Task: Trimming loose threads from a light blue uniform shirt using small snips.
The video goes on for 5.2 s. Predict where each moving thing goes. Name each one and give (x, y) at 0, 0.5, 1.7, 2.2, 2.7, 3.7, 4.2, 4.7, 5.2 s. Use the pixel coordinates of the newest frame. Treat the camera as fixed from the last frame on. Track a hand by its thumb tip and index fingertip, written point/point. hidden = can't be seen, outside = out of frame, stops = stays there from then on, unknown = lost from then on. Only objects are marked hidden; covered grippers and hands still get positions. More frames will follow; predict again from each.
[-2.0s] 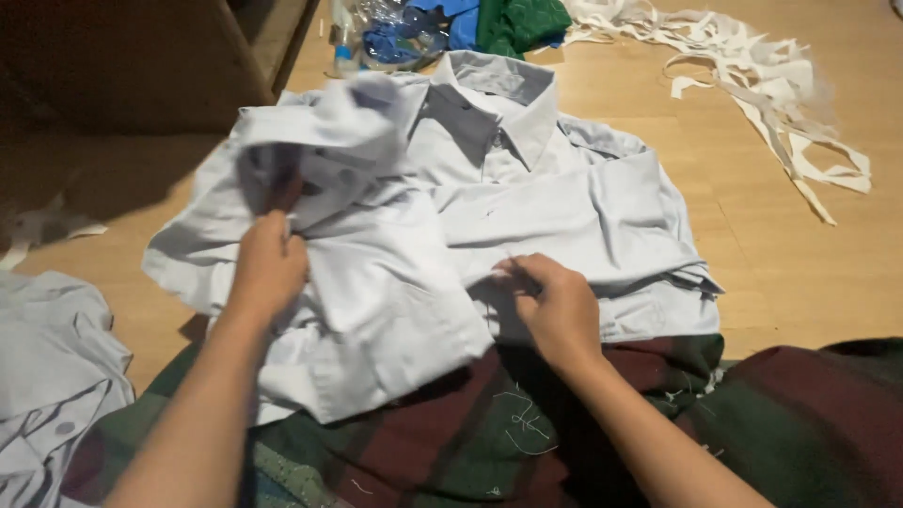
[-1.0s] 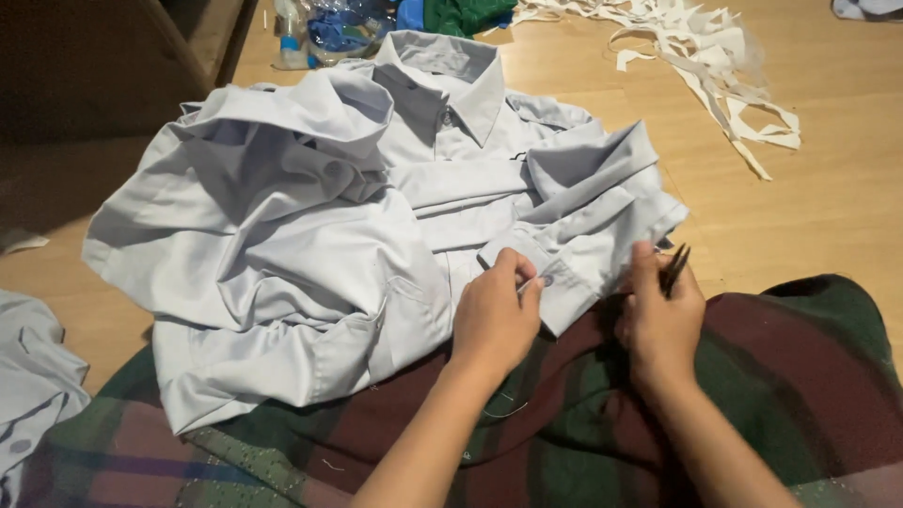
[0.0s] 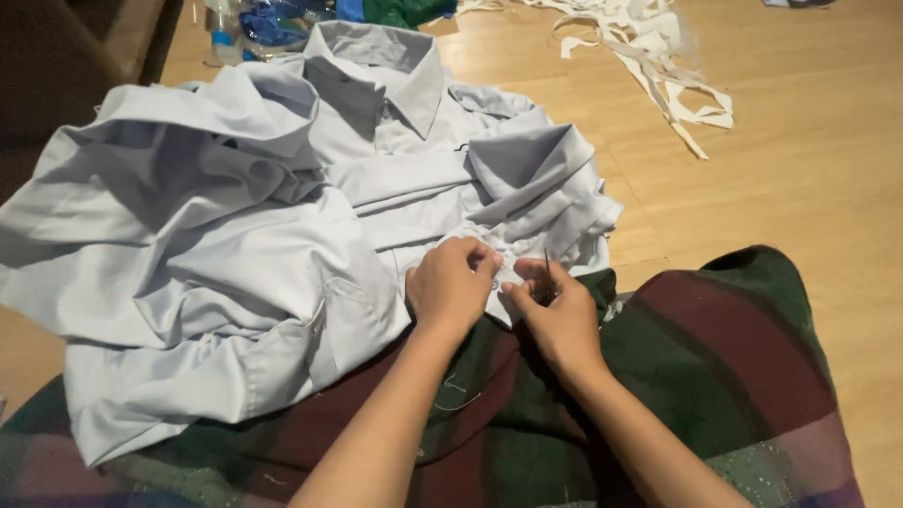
small black thread snips: (549, 278) (554, 285) (530, 272) (530, 275) (562, 276) (527, 281) (552, 278) (544, 313) (553, 291)
left hand: (492, 262)/(493, 267) (489, 248)/(491, 254) (505, 294)/(501, 267) (492, 292)/(503, 272) (505, 289)/(499, 279) (505, 283)/(502, 276) (507, 286)/(501, 280) (476, 280)/(451, 277) (521, 275)/(504, 273)
right hand: (506, 290)/(516, 269) (534, 293)/(545, 264) (528, 286)/(522, 266) (530, 293)/(524, 272) (545, 281)/(551, 254) (525, 293)/(522, 271) (539, 286)/(538, 270) (509, 314)/(516, 294) (530, 290)/(535, 273)

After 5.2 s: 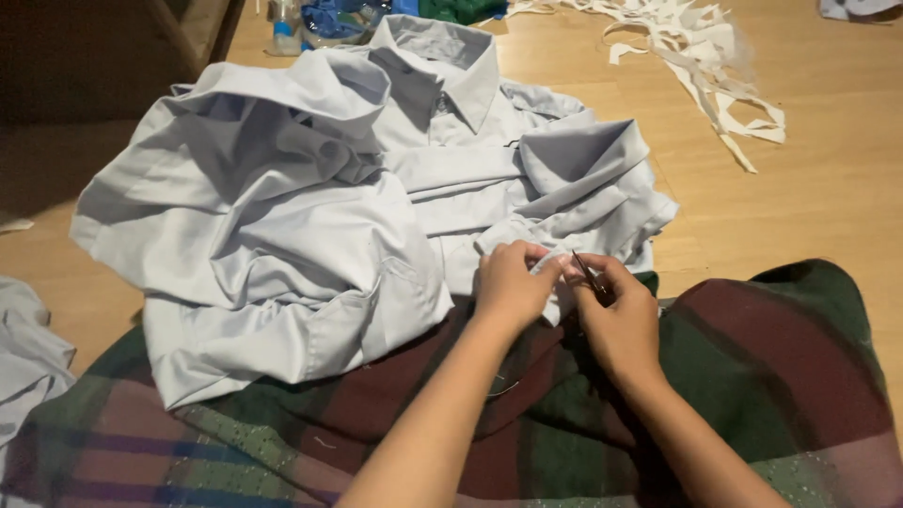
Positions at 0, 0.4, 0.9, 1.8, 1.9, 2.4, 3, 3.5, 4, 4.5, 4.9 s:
small black thread snips: (593, 279) (603, 252) (592, 253) (640, 248) (633, 266) (640, 282) (671, 261) (590, 271) (585, 269) (635, 263) (562, 312)
left hand: (561, 262)/(543, 261) (557, 243)/(554, 240) (557, 235)/(561, 238) (561, 252)/(562, 241) (564, 252)/(569, 243) (573, 270)/(578, 265) (577, 267)/(574, 257) (552, 239)/(549, 246) (565, 247)/(563, 253) (511, 221)/(521, 256) (520, 281)/(492, 233)
right hand: (570, 277)/(575, 262) (599, 261)/(601, 241) (589, 270)/(592, 241) (634, 257)/(641, 232) (587, 265)/(615, 237) (610, 260)/(612, 262) (645, 250)/(637, 268) (572, 286)/(589, 259) (578, 283)/(591, 260) (611, 254)/(630, 241) (556, 327)/(546, 282)

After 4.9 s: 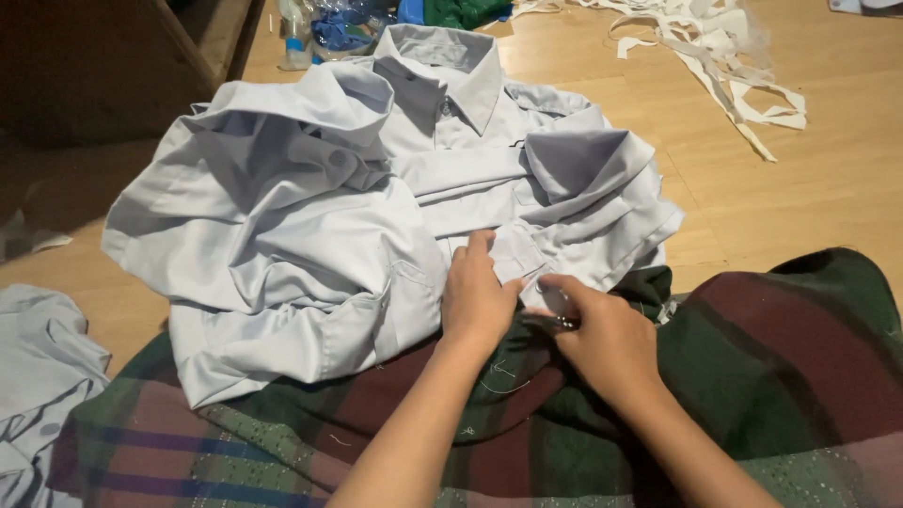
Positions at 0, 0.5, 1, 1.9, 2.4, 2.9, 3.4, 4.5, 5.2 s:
light blue uniform shirt: (334, 233) (316, 240) (323, 237) (334, 237) (329, 237) (329, 241) (330, 234) stops
small black thread snips: (560, 313) (571, 302) (586, 282) (601, 285) (585, 262) (584, 269) (582, 255) (640, 247) (649, 254)
left hand: (515, 284)/(487, 238) (484, 257)/(482, 212) (523, 247)/(514, 243) (545, 238)/(537, 250) (526, 238)/(523, 253) (528, 245)/(520, 256) (525, 281)/(507, 252) (530, 263)/(505, 243) (521, 270)/(529, 319)
right hand: (554, 329)/(543, 283) (560, 303)/(542, 293) (558, 273)/(551, 289) (570, 288)/(566, 287) (564, 271)/(571, 245) (574, 281)/(567, 271) (545, 267)/(557, 271) (581, 254)/(592, 266) (599, 240)/(594, 253)

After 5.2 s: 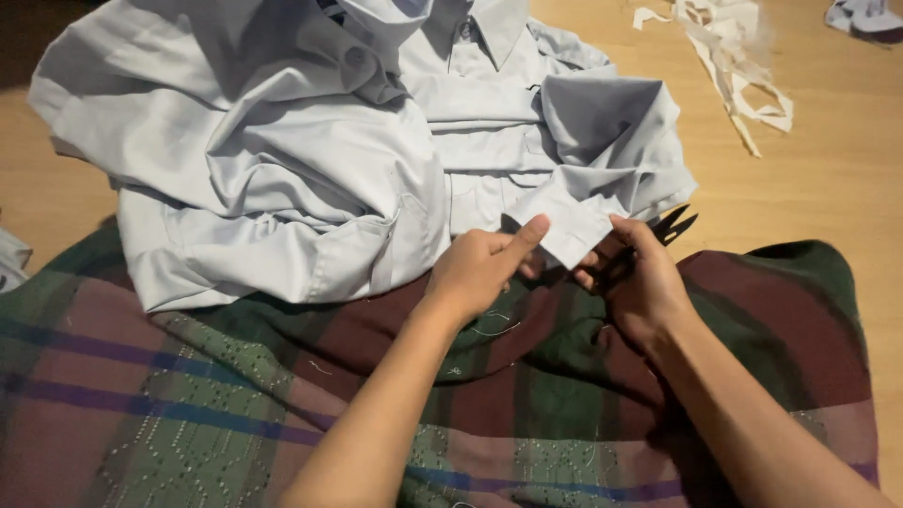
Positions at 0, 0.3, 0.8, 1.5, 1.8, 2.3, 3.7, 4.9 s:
small black thread snips: (660, 236) (595, 240) (570, 258) (578, 261) (572, 252) (575, 230) (585, 230) (562, 222)
left hand: (540, 224)/(530, 280) (504, 207)/(502, 198) (529, 254)/(508, 250) (518, 242)/(517, 247) (524, 235)/(516, 245) (528, 247)/(516, 252) (525, 244)/(519, 239) (522, 256)/(512, 259)
right hand: (614, 213)/(604, 227) (561, 247)/(569, 229) (540, 263)/(551, 259) (555, 284)/(561, 260) (544, 276)/(557, 254) (544, 242)/(552, 251) (550, 239)/(558, 247) (534, 252)/(554, 259)

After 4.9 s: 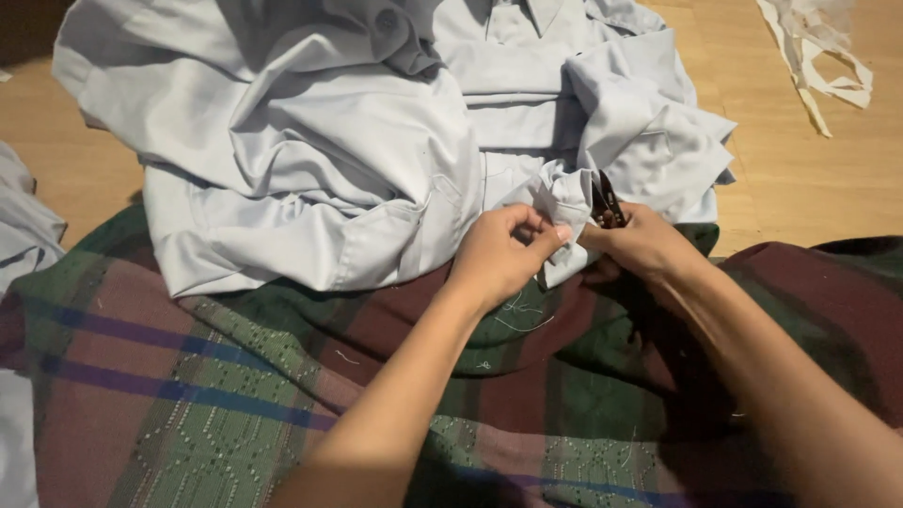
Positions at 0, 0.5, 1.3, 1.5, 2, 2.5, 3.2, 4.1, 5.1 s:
light blue uniform shirt: (361, 127) (365, 122) (367, 116) (378, 119) (361, 125) (368, 122) (371, 120) (385, 124) (383, 139)
small black thread snips: (607, 202) (608, 197) (619, 194) (620, 206) (634, 220) (614, 223) (625, 229) (689, 211) (729, 182)
left hand: (562, 238)/(551, 241) (575, 243)/(555, 243) (559, 225)/(571, 229) (557, 230)/(574, 237) (556, 231)/(560, 233) (559, 232)/(552, 242) (573, 233)/(554, 235) (616, 211)/(579, 249) (599, 226)/(567, 199)
right hand: (574, 233)/(597, 241) (581, 226)/(599, 239) (585, 222)/(600, 233) (589, 235)/(603, 246) (594, 230)/(597, 225) (570, 236)/(584, 245) (600, 219)/(594, 224) (652, 193)/(644, 219) (690, 165)/(693, 186)

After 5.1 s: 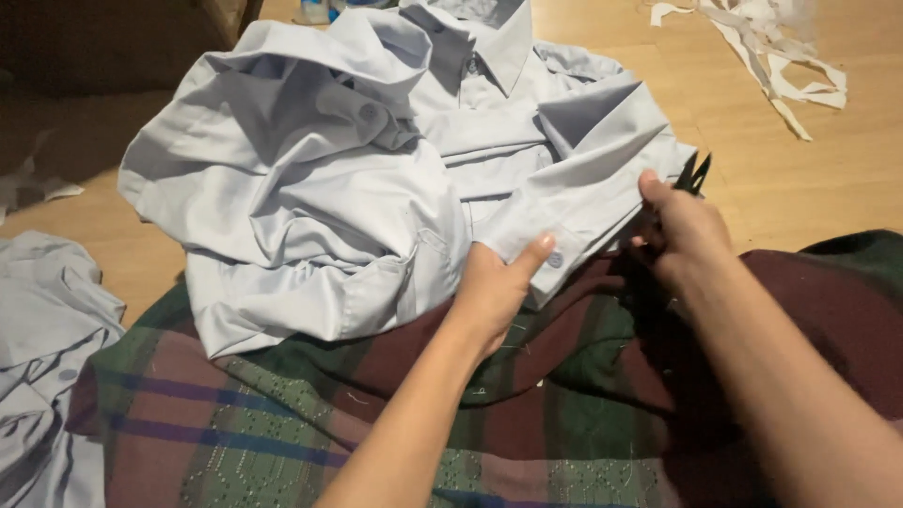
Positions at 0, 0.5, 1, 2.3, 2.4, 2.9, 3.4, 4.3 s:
light blue uniform shirt: (367, 195) (364, 194) (347, 190) (332, 195) (326, 192) (325, 188) (349, 192) (336, 187)
small black thread snips: (687, 183) (666, 211) (616, 241) (555, 252) (564, 242) (577, 236) (622, 255) (714, 242)
left hand: (559, 244)/(534, 223) (577, 273)/(525, 248) (546, 235)/(509, 239) (501, 209)/(539, 229) (511, 209)/(515, 259) (498, 216)/(513, 250) (500, 195)/(543, 215) (492, 196)/(490, 167)
right hand: (648, 174)/(657, 192) (594, 208)/(630, 219) (568, 233)/(583, 231) (524, 273)/(539, 210) (562, 265)/(541, 210) (549, 251)/(548, 216) (598, 240)/(599, 229) (697, 212)/(681, 233)

